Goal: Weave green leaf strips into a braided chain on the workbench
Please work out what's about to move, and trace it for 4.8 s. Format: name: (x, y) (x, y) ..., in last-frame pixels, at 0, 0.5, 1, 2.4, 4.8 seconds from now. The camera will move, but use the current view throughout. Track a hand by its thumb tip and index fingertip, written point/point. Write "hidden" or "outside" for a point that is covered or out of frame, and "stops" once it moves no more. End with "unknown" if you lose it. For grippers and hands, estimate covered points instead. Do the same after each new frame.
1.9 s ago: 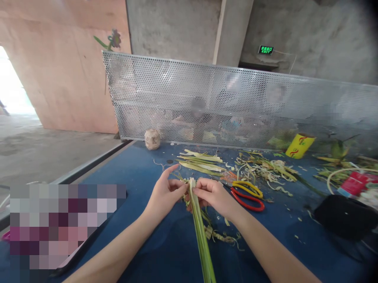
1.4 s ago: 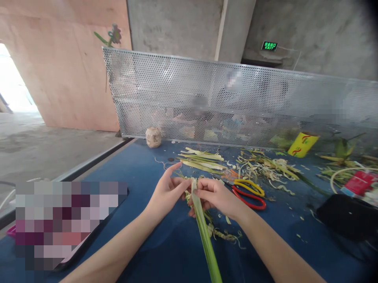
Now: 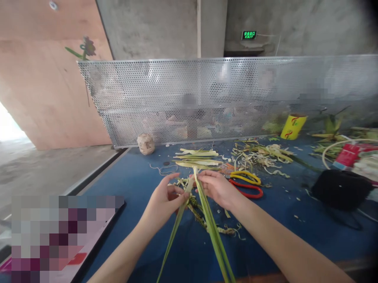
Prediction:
bunch of long green leaves: (211, 220) (204, 218) (203, 218) (214, 209) (178, 170)
left hand: (192, 193)/(181, 176) (199, 206)/(190, 181) (202, 206)/(187, 176) (211, 208)/(191, 179) (170, 173)/(151, 156)
right hand: (196, 176)/(200, 179) (196, 177)/(198, 180) (197, 176)/(204, 179) (208, 164)/(216, 162) (282, 237)/(262, 229)

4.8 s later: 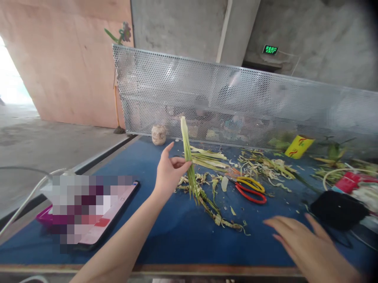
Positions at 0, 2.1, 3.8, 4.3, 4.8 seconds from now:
bunch of long green leaves: (190, 164) (222, 213) (211, 220) stops
left hand: (194, 163)/(174, 144) (200, 199)/(221, 183) (170, 168)/(175, 146) (165, 153)/(171, 141) (174, 156)/(176, 147)
right hand: (285, 236)/(267, 227) (224, 172)/(223, 174) (258, 191)/(250, 185) stops

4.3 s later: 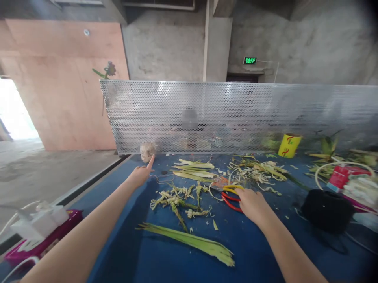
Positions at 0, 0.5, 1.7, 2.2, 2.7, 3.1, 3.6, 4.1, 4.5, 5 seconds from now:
red and yellow scissors: (230, 196) (232, 196) (191, 183) (183, 181) (182, 184) (183, 187) (182, 184) (179, 186) (178, 185) (181, 188)
thin piece of string: (157, 177) (162, 176) (154, 183) (152, 183) (151, 182) (151, 182) (151, 183) (151, 183) (150, 184) (154, 183)
left hand: (150, 172)/(156, 158) (158, 173)/(161, 164) (155, 169)/(159, 145) (156, 174)/(161, 149) (155, 174)/(161, 151) (155, 173)/(160, 150) (155, 176)/(161, 153) (157, 177)/(162, 153) (156, 179)/(161, 155) (151, 164)/(142, 152)
right hand: (245, 199)/(236, 196) (245, 198)/(237, 193) (188, 186)/(200, 174) (181, 183)/(193, 175) (181, 183)/(191, 184) (183, 185)/(194, 183) (180, 189)/(193, 180) (178, 185)/(189, 183) (179, 185)/(188, 184) (177, 187)/(188, 190)

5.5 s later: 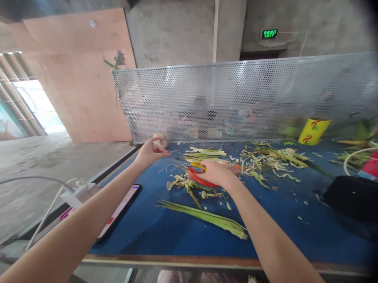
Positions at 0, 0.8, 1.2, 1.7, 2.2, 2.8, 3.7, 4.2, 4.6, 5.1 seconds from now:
red and yellow scissors: (196, 172) (196, 172) (195, 172) (195, 173) (198, 173) (201, 181) (216, 178) (234, 169) (240, 171) (241, 171)
thin piece of string: (169, 166) (171, 165) (172, 165) (171, 164) (173, 164) (176, 168) (177, 168) (177, 168) (177, 168) (180, 192)
left hand: (170, 154)/(163, 139) (175, 155)/(168, 140) (175, 154)/(168, 139) (173, 153)/(166, 140) (175, 154)/(168, 141) (176, 166)/(173, 151) (167, 176)/(169, 156) (163, 185)/(176, 167) (164, 184)/(174, 166) (177, 187)/(178, 166)
right hand: (192, 173)/(201, 176) (193, 172)/(203, 177) (191, 173)/(203, 178) (191, 172)/(205, 178) (195, 173)/(208, 179) (198, 182)/(215, 185) (211, 179)/(228, 183) (226, 170)/(242, 176) (234, 172)/(249, 177) (235, 172)/(251, 177)

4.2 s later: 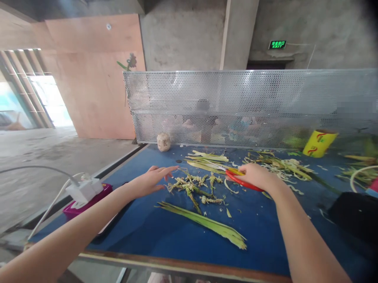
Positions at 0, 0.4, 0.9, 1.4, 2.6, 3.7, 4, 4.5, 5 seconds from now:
red and yellow scissors: (236, 175) (242, 178) (244, 178) (230, 178) (214, 190) stops
thin piece of string: (180, 171) (180, 171) (181, 194) (176, 178) (183, 165) (183, 169) (182, 168) (179, 162) (179, 163)
left hand: (164, 185)/(178, 169) (165, 185)/(177, 168) (178, 189)/(181, 168) (177, 170)/(179, 154) (182, 159)/(179, 137) (183, 168)/(175, 149) (179, 167)/(171, 150) (177, 163)/(171, 149) (176, 164)/(169, 149)
right hand: (229, 175)/(244, 183) (236, 178)/(251, 184) (237, 178)/(253, 185) (219, 174)/(230, 187) (214, 168)/(208, 203) (213, 167)/(210, 198) (213, 168)/(212, 197) (213, 169)/(211, 201) (215, 167)/(211, 201)

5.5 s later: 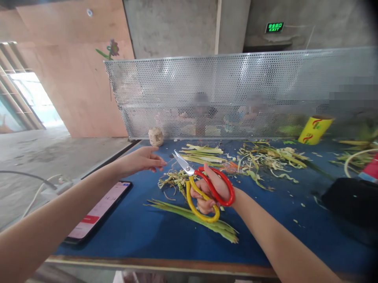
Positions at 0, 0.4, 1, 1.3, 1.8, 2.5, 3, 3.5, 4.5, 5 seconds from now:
red and yellow scissors: (203, 186) (203, 184) (202, 186) (205, 184) (205, 183) (205, 183) (203, 191) (205, 196) (200, 198) (198, 194)
thin piece of string: (171, 164) (169, 162) (166, 166) (165, 183) (169, 190) (173, 190) (169, 185) (169, 180) (165, 179) (168, 181)
left hand: (167, 163)/(163, 146) (166, 163)/(160, 146) (162, 167)/(158, 149) (161, 177)/(160, 152) (167, 182)/(173, 163) (161, 186)/(177, 183) (166, 173)/(169, 169) (166, 174)/(168, 158) (159, 169)/(152, 145) (162, 180)/(158, 154)
right hand: (208, 161)/(200, 197) (207, 162)/(201, 198) (204, 163)/(201, 200) (208, 160)/(203, 194) (208, 159)/(203, 193) (205, 161)/(202, 193) (200, 167)/(199, 203) (198, 172)/(201, 206) (198, 171)/(193, 211) (198, 167)/(192, 204)

